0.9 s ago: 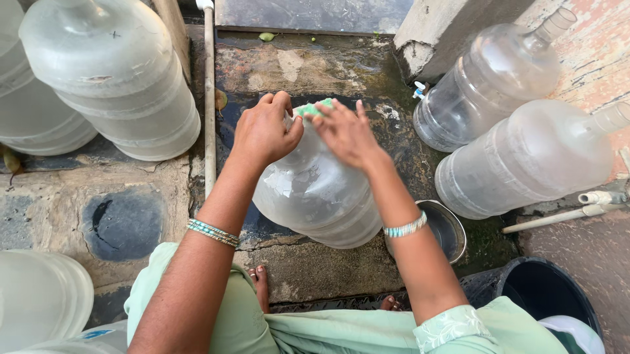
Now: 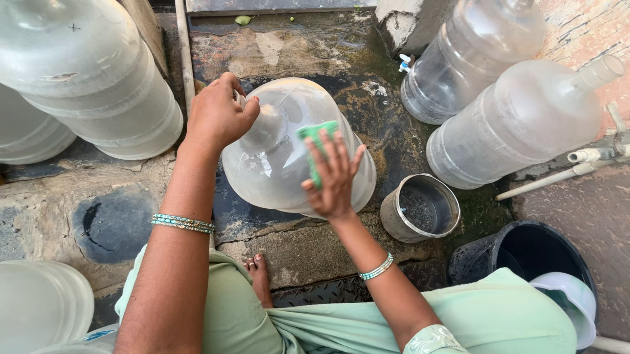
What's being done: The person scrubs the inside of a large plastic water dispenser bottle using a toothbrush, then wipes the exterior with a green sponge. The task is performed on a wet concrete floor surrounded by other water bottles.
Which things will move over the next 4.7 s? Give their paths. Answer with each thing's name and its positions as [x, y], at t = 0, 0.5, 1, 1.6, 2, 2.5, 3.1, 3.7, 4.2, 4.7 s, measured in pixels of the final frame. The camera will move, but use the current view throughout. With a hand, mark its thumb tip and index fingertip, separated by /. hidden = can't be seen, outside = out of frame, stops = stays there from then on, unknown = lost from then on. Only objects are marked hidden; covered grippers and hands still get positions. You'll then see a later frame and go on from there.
large clear plastic water bottle: [295, 148] [290, 147] [283, 150] [282, 151] [283, 155] [284, 150] [294, 148] [307, 143] [306, 154] [316, 146]
green sponge: [318, 146] [354, 156] [345, 178] [347, 221] [369, 191] [304, 145] [364, 162] [295, 173] [312, 85] [290, 172]
left hand: [257, 101]/[239, 95] [238, 95]/[219, 92] [224, 109]/[204, 103] [216, 101]/[198, 102] [225, 99]/[191, 96] [222, 96]/[197, 91] [261, 108]/[243, 87] [279, 100]/[257, 81] [292, 98]/[263, 85] [286, 98]/[261, 88]
right hand: [305, 180]/[313, 138] [347, 173]/[358, 145] [336, 190]/[352, 167] [378, 200]/[355, 199] [388, 177]/[376, 179] [297, 189]/[301, 141] [384, 154]/[368, 141] [274, 214]/[280, 171] [314, 117]/[307, 92] [231, 203]/[254, 154]

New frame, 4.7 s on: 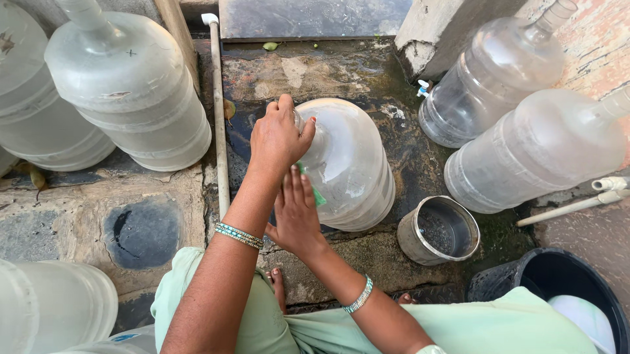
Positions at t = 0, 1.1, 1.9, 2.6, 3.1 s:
large clear plastic water bottle: [338, 165] [310, 157] [301, 164] stops
green sponge: [312, 189] [343, 180] [364, 232] [330, 169] [374, 185]
left hand: [312, 120]/[289, 109] [271, 119]/[241, 112] [247, 120]/[217, 115] [251, 117]/[211, 127] [256, 119]/[234, 111]
right hand: [254, 216]/[278, 170] [331, 220]/[350, 185] [404, 214]/[366, 210] [340, 202]/[335, 162] [366, 201]/[380, 180]

